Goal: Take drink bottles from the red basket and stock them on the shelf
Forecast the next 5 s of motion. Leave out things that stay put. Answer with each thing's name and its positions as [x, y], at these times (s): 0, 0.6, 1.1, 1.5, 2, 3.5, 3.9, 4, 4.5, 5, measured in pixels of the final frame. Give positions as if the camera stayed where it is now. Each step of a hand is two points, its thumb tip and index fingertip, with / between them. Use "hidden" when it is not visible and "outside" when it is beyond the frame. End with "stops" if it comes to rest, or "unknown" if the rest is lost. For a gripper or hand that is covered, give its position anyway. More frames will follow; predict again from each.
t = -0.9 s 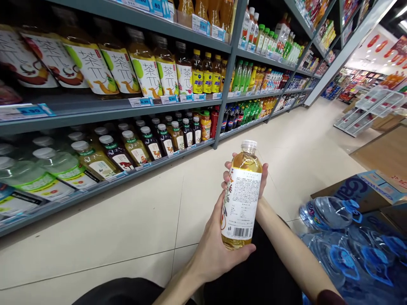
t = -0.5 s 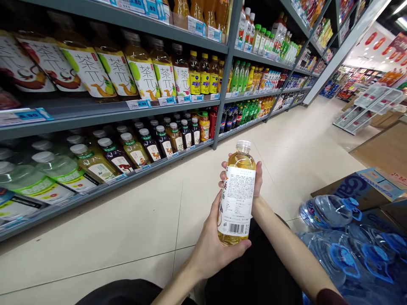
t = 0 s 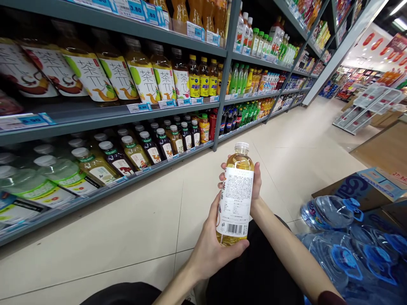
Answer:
yellow tea bottle with white label: [236, 198] [235, 213] [235, 188] [229, 195] [237, 197] [241, 194] [238, 183] [240, 178] [232, 189] [212, 280]
left hand: [247, 240]/[224, 191] [218, 258]/[243, 232] [220, 204]/[221, 197] [212, 200]/[224, 207] [218, 199]/[230, 203] [230, 234]/[218, 200] [209, 210]/[213, 196] [208, 158]/[208, 161] [239, 142]/[226, 139] [189, 277]/[152, 264]
right hand: [258, 162]/[231, 160] [266, 166]/[235, 159] [262, 153]/[245, 157] [252, 156]/[238, 156] [260, 157]/[249, 159] [264, 164]/[251, 160] [240, 186]/[223, 180] [257, 173]/[227, 173] [243, 187]/[213, 188] [218, 277]/[181, 275]

